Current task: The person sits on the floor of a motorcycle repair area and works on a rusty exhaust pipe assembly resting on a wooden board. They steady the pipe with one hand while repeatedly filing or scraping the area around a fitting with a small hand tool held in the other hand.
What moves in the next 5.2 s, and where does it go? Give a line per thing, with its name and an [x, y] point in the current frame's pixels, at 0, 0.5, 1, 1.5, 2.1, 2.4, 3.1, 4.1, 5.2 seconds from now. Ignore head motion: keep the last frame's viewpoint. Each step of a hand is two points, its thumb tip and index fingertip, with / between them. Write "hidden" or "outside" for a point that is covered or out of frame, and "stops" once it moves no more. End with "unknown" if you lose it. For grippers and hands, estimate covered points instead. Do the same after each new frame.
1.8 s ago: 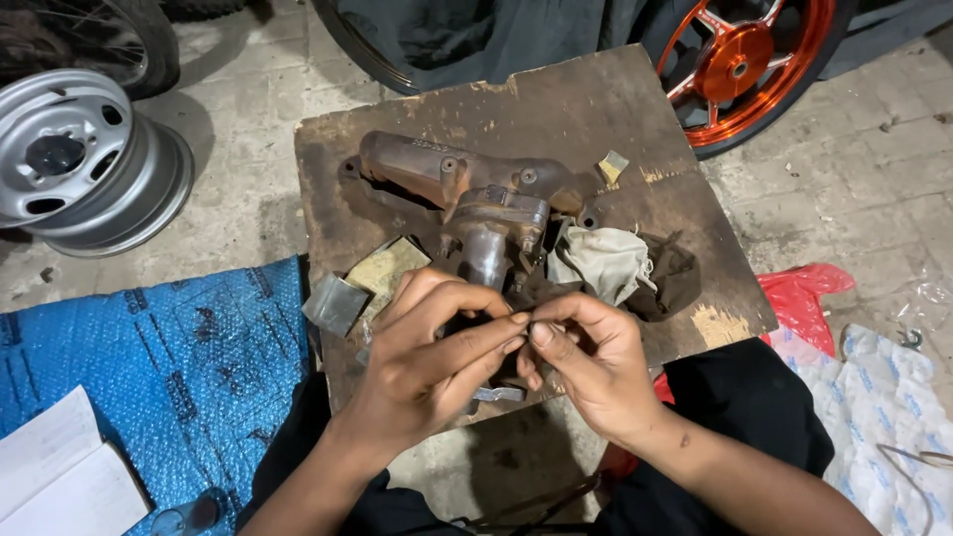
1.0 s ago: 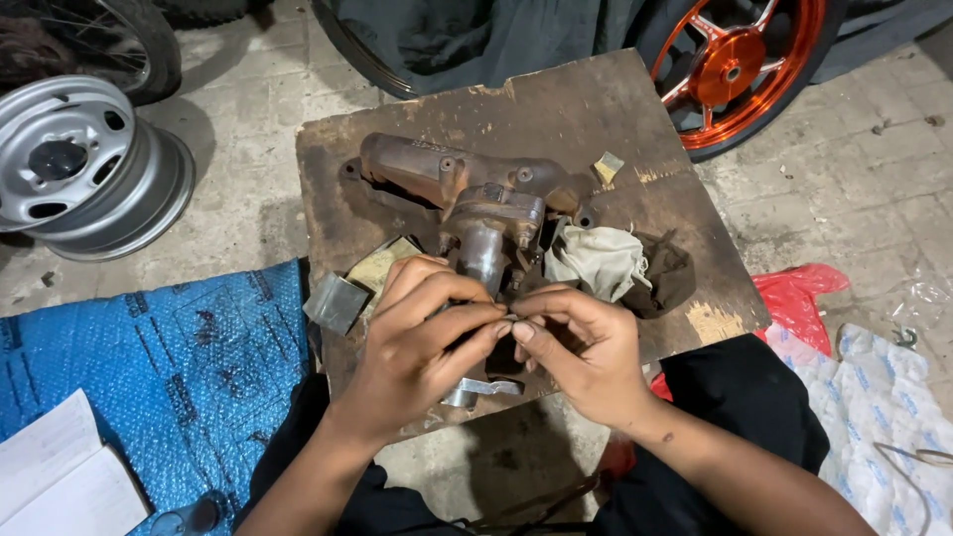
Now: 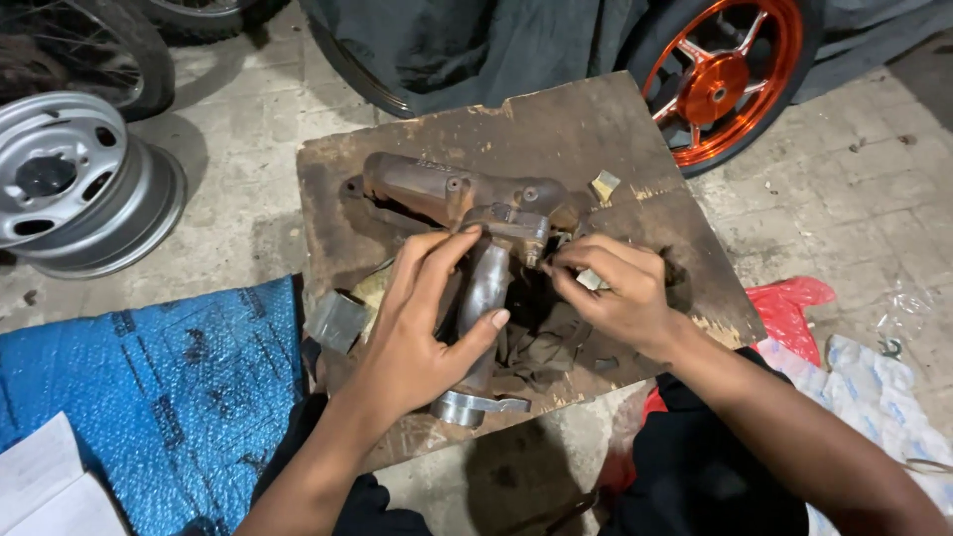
small folded piece of sandpaper: [545, 266] [541, 269] [546, 256] [552, 240] [552, 243] [550, 242] [550, 242] [543, 264] [548, 249]
right hand: [557, 258]/[561, 263] [557, 247]/[557, 257] [553, 241]/[552, 254] [558, 233]/[562, 239] [553, 236]/[559, 246] [556, 237]/[557, 248] [559, 237]/[561, 245] [554, 264]/[554, 279] [554, 254]/[561, 248]

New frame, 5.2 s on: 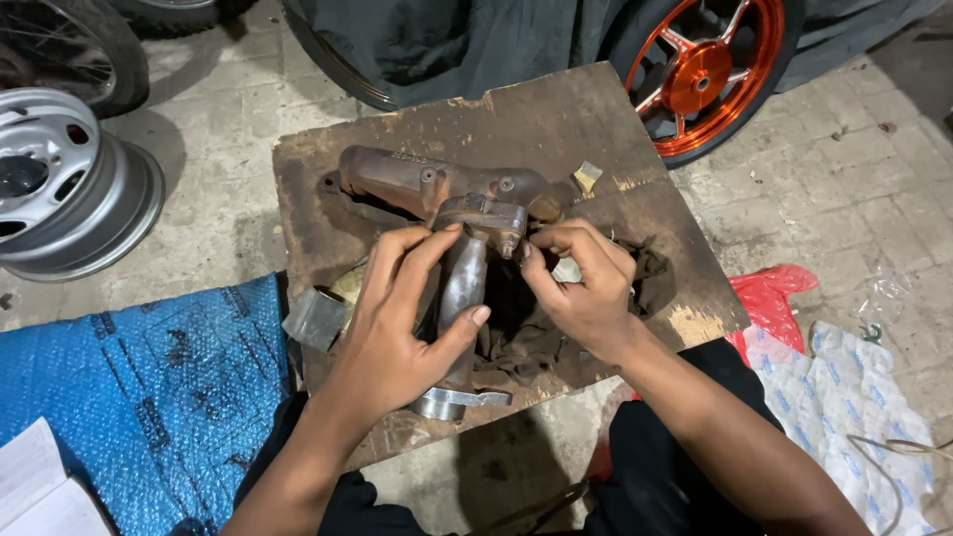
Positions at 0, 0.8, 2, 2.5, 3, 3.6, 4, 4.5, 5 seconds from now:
small folded piece of sandpaper: [524, 244] [523, 245] [516, 255] [519, 250] [516, 253] stops
right hand: [530, 249]/[537, 243] [531, 254]/[534, 251] [524, 254]/[533, 256] [522, 257]/[528, 257] [528, 260]/[531, 258] [520, 257]/[535, 265] [518, 264]/[535, 268] [524, 255]/[542, 249] [524, 257]/[537, 248]

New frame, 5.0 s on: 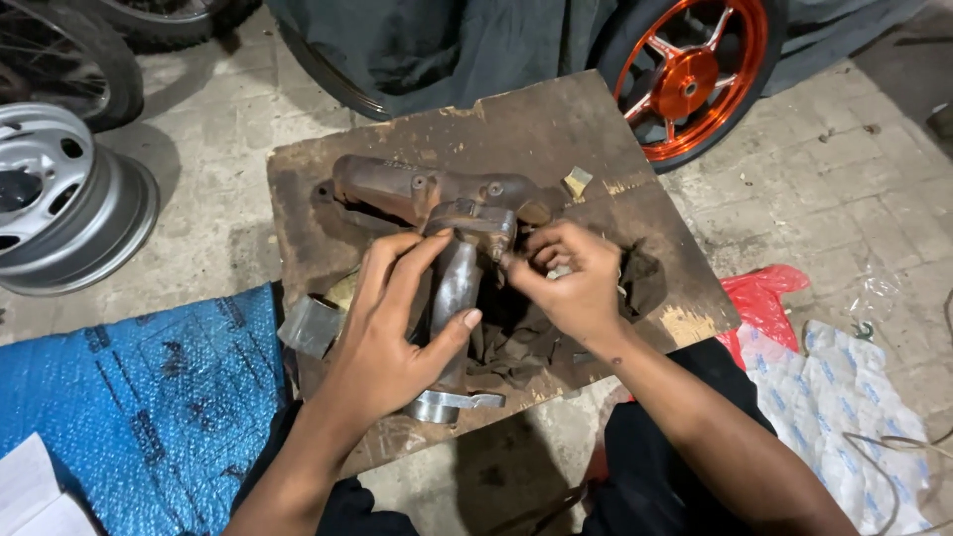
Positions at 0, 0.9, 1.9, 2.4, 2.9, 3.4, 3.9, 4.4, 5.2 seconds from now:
right hand: [517, 259]/[530, 250] [517, 275]/[524, 267] [516, 271]/[530, 281] [516, 275]/[519, 284] [515, 275]/[517, 282] [521, 277]/[537, 288] [520, 275]/[527, 288] [515, 263]/[530, 282] [515, 260]/[528, 269]

